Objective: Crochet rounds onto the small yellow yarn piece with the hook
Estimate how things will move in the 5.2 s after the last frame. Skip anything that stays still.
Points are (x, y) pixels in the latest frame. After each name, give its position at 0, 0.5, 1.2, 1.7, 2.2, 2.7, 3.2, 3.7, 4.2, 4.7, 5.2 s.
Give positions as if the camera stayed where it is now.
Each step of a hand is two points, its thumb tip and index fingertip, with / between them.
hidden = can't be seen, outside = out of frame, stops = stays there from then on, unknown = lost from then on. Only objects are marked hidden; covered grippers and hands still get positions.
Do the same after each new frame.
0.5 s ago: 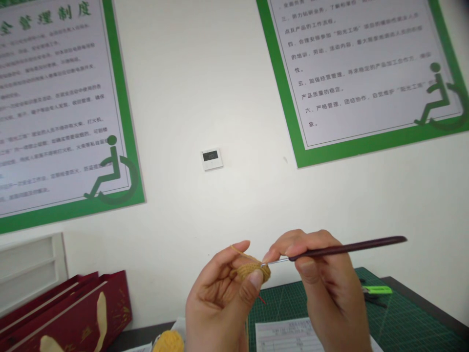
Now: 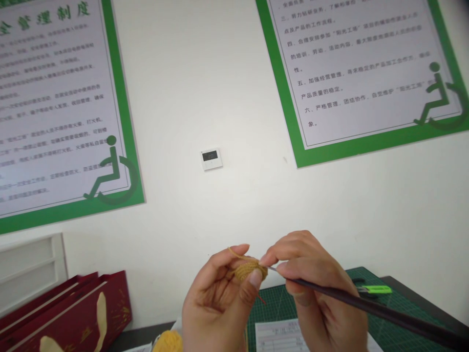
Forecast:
crochet hook with maroon handle: (344, 297) (332, 279) (340, 296) (281, 249) (317, 295) (279, 249) (300, 242) (330, 253) (319, 320) (316, 318) (284, 252)
small yellow crocheted piece: (251, 271) (254, 276) (247, 272) (254, 276) (265, 292) (255, 281) (255, 277) (256, 273) (252, 274) (251, 276) (247, 274)
left hand: (265, 269)/(243, 250) (269, 273)/(243, 246) (261, 268)/(235, 238) (262, 272)/(245, 244) (271, 289)/(258, 243) (267, 278)/(250, 252) (267, 273)/(246, 248) (269, 269)/(248, 247) (269, 272)/(245, 248) (267, 274)/(243, 249) (268, 272)/(237, 247)
right hand: (293, 282)/(275, 282) (285, 276)/(274, 275) (283, 272)/(275, 273) (274, 240)/(276, 266) (283, 283)/(274, 285) (281, 241)/(273, 262) (297, 244)/(283, 252) (302, 257)/(290, 261) (277, 283)/(274, 291) (281, 282)/(269, 289) (275, 253)/(270, 261)

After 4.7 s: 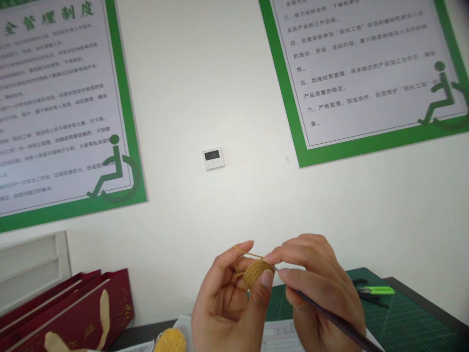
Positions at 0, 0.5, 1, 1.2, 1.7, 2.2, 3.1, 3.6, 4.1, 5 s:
crochet hook with maroon handle: (326, 314) (290, 250) (289, 306) (352, 289) (285, 246) (327, 274) (297, 245) (313, 241) (346, 255) (334, 283)
small yellow crocheted piece: (258, 273) (255, 271) (257, 270) (255, 268) (260, 271) (279, 289) (262, 272) (263, 273) (262, 272) (259, 276)
left hand: (274, 270)/(249, 246) (276, 268)/(244, 244) (276, 270)/(245, 240) (271, 265)/(243, 237) (275, 269)/(254, 245) (283, 285)/(269, 243) (274, 268)/(253, 244) (274, 268)/(255, 247) (274, 267)/(254, 248) (276, 277)/(251, 246)
right hand: (289, 279)/(278, 285) (282, 250)/(276, 258) (273, 276)/(266, 282) (291, 268)/(284, 267) (276, 235)/(278, 259) (300, 274)/(293, 273) (288, 244)/(277, 250) (307, 240)/(292, 248) (313, 260)/(299, 263) (285, 273)/(278, 272)

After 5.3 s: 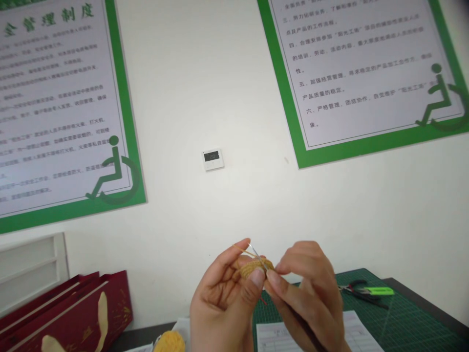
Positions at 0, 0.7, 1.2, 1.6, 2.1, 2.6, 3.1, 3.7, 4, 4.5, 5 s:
crochet hook with maroon handle: (286, 301) (284, 249) (318, 264) (283, 249) (310, 242) (334, 251) (324, 319) (316, 267) (288, 307) (325, 251) (303, 250)
small yellow crocheted piece: (256, 268) (257, 270) (272, 289) (262, 278) (259, 274) (260, 272) (260, 273) (255, 273) (257, 268) (259, 274) (259, 271)
left hand: (269, 270)/(246, 245) (267, 266)/(249, 246) (271, 283)/(263, 244) (275, 274)/(257, 251) (272, 267)/(250, 248) (273, 267)/(253, 249) (276, 271)/(251, 247) (275, 272)/(245, 246) (270, 273)/(243, 241) (270, 271)/(250, 246) (270, 268)/(252, 249)
right hand: (273, 274)/(269, 282) (274, 243)/(274, 262) (302, 266)/(293, 267) (288, 239)/(279, 258) (302, 246)/(290, 251) (307, 256)/(296, 260) (292, 282)/(280, 288) (285, 265)/(278, 266) (273, 277)/(266, 287) (304, 250)/(292, 259) (283, 250)/(281, 260)

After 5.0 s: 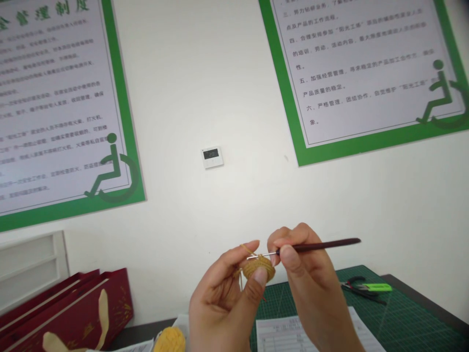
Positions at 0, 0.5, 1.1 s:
crochet hook with maroon handle: (304, 247) (326, 275) (296, 242)
small yellow crocheted piece: (259, 269) (279, 292) (265, 271)
left hand: (270, 266)/(252, 246) (278, 286)/(268, 244) (279, 268)/(256, 242)
right hand: (283, 247)/(282, 257) (300, 273)/(291, 272) (286, 245)/(275, 251)

